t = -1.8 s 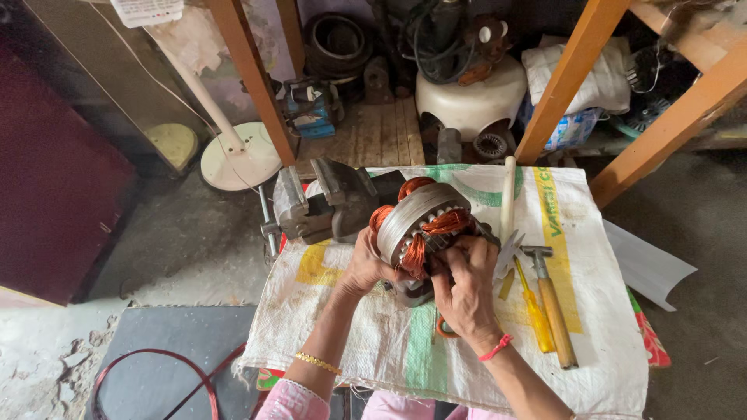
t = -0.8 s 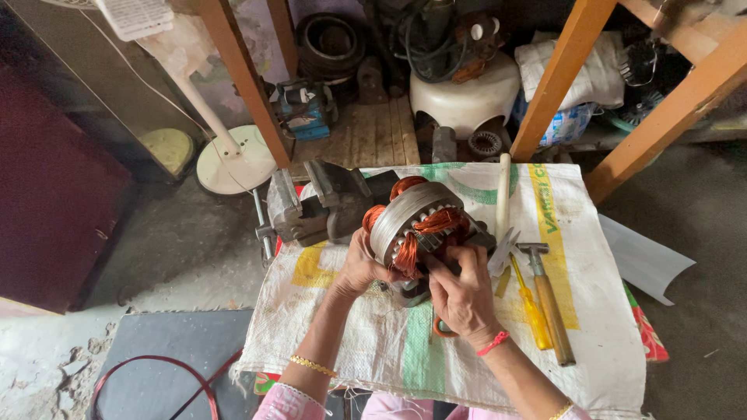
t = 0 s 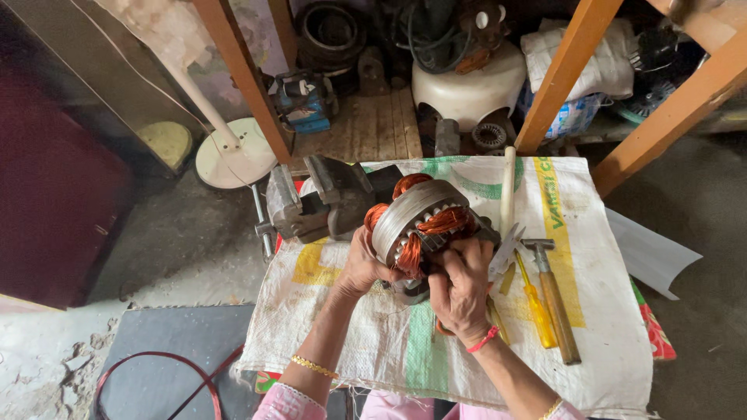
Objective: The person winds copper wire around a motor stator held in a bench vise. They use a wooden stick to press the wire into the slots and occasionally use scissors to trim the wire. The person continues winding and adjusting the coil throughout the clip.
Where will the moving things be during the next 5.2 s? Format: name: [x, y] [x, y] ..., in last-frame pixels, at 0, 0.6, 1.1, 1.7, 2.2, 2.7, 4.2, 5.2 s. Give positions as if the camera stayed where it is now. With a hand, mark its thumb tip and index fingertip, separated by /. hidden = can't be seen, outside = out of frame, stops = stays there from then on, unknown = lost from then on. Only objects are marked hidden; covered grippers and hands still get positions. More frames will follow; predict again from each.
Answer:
left hand: [408, 278]/[401, 223] [412, 278]/[405, 230] [410, 284]/[405, 234] [412, 286]/[407, 233] [352, 275]/[346, 258] [482, 354]/[484, 306] [484, 345]/[479, 303] [481, 313]/[477, 302]
right hand: [440, 268]/[441, 264] [435, 266]/[435, 259] [433, 278]/[428, 262] [434, 281]/[433, 270] [523, 278]/[532, 258] [482, 302]/[486, 261] [549, 258]/[551, 250] [516, 313]/[495, 319]

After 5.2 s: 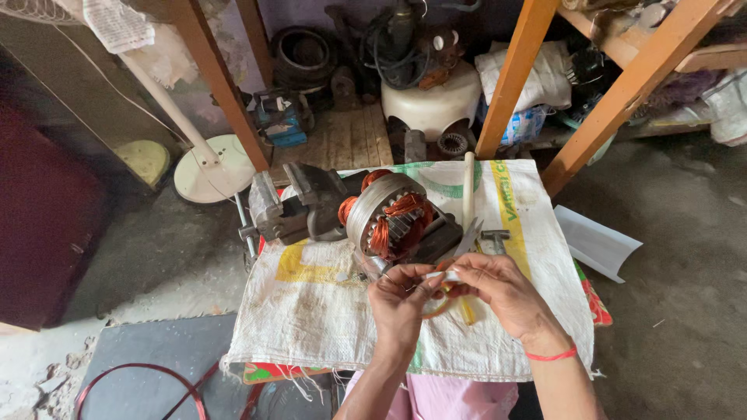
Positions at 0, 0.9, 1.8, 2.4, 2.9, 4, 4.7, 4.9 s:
small white insulation paper strip: [442, 275] [441, 293] [419, 302] hidden hidden hidden hidden hidden
left hand: [436, 278]/[433, 270] [437, 295]/[436, 296] [425, 315]/[419, 310] [406, 242]/[404, 226] [399, 239]/[396, 229] [372, 263]/[348, 190] [381, 262]/[358, 200] [381, 263]/[365, 207]
right hand: [462, 273]/[447, 281] [443, 295]/[451, 298] [429, 296]/[422, 292] [415, 237]/[411, 222] [411, 229]/[409, 221] [415, 237]/[407, 234] [416, 241]/[414, 238] [415, 242]/[416, 242]

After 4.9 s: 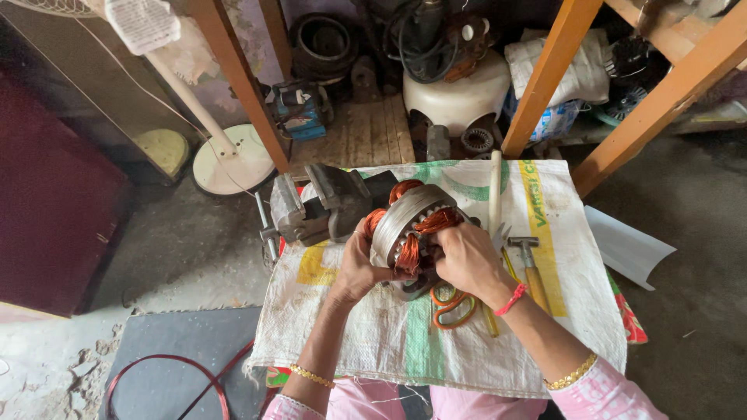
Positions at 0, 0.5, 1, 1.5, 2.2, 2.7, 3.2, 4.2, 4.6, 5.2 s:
small white insulation paper strip: hidden hidden hidden hidden hidden hidden hidden hidden [454, 270] [430, 343]
left hand: [410, 278]/[392, 217] [402, 277]/[391, 217] [400, 276]/[391, 217] [399, 275]/[392, 217] [398, 275]/[390, 217] [397, 274]/[390, 215] [401, 275]/[391, 215] [400, 274]/[392, 216] [405, 277]/[390, 211] [428, 339]/[427, 342]
right hand: [445, 255]/[446, 254] [439, 255]/[433, 252] [431, 253]/[430, 250] [431, 256]/[432, 252] [432, 264]/[439, 269] [428, 264]/[433, 262] [426, 265]/[436, 252] [435, 260]/[434, 253] [451, 270]/[448, 263] [442, 348]/[437, 333]

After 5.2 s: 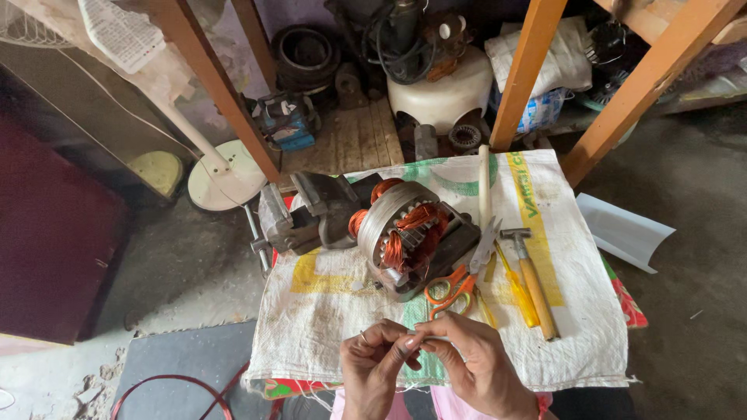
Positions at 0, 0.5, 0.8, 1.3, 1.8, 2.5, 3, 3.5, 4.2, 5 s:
small white insulation paper strip: [418, 341] [413, 327] [412, 321] [410, 326] [420, 334] [402, 325] [445, 160] [445, 169] [446, 171] [456, 185]
left hand: [416, 337]/[416, 339] [414, 324]/[411, 322] [403, 326]/[399, 324] [399, 332]/[396, 329] [408, 341]/[402, 337] [393, 328]/[388, 307] [450, 155]/[440, 156] [448, 170]/[437, 168] [450, 169]/[439, 168] [450, 187]/[454, 177]
right hand: [429, 345]/[422, 330] [423, 335]/[425, 311] [429, 264]/[434, 247] [428, 269]/[425, 264] [385, 369]/[385, 360] [417, 267]/[419, 250] [416, 268]/[422, 245] [415, 266]/[419, 254] [413, 265]/[415, 243] [453, 195]/[461, 179]

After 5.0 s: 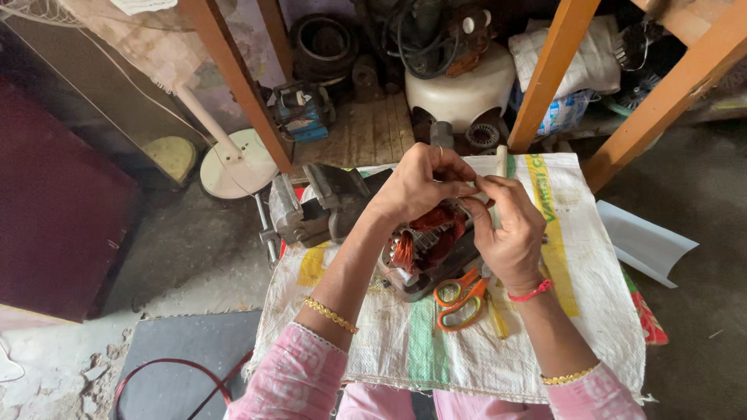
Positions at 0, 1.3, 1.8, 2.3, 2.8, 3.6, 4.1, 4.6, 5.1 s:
motor stator with copper coils: [421, 234] [421, 234] [409, 230] stops
small white insulation paper strip: [475, 187] [456, 240] hidden hidden hidden hidden hidden hidden hidden
left hand: [468, 188]/[473, 178] [468, 155]/[459, 165] [474, 178]/[457, 175] [472, 176]/[458, 177] [474, 179]/[460, 177] stops
right hand: [471, 197]/[481, 180] [460, 243]/[464, 247] [431, 255]/[431, 251] [433, 249]/[433, 244] [429, 257]/[430, 253] [429, 259]/[431, 250] [426, 251]/[430, 251] [432, 255]/[431, 246] [430, 263]/[430, 243]

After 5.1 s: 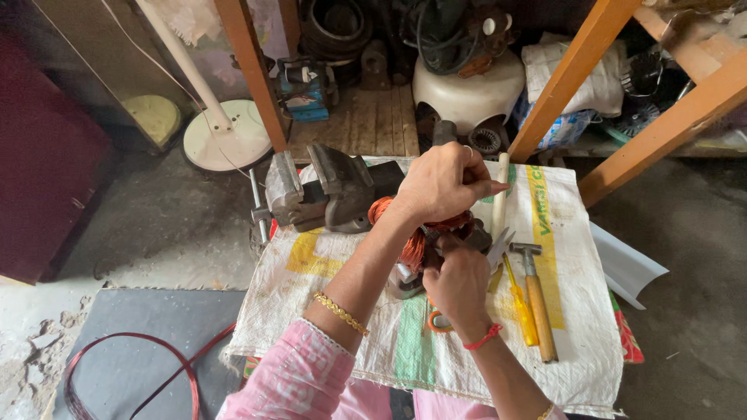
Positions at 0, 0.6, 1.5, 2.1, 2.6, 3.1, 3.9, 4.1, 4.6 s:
left hand: [502, 191]/[481, 186] [505, 194]/[480, 190] [495, 204]/[479, 189] [499, 197]/[478, 187] [500, 194]/[476, 186] [501, 194]/[478, 186] [488, 199]/[475, 176] [493, 199]/[450, 159] [479, 212]/[450, 188]
right hand: [435, 265]/[437, 246] [425, 259]/[430, 250] [424, 260]/[429, 252] [433, 261]/[436, 255] [439, 265]/[437, 254] [433, 266]/[435, 252] [491, 277]/[492, 264] [492, 276]/[491, 267] [487, 276]/[484, 272]

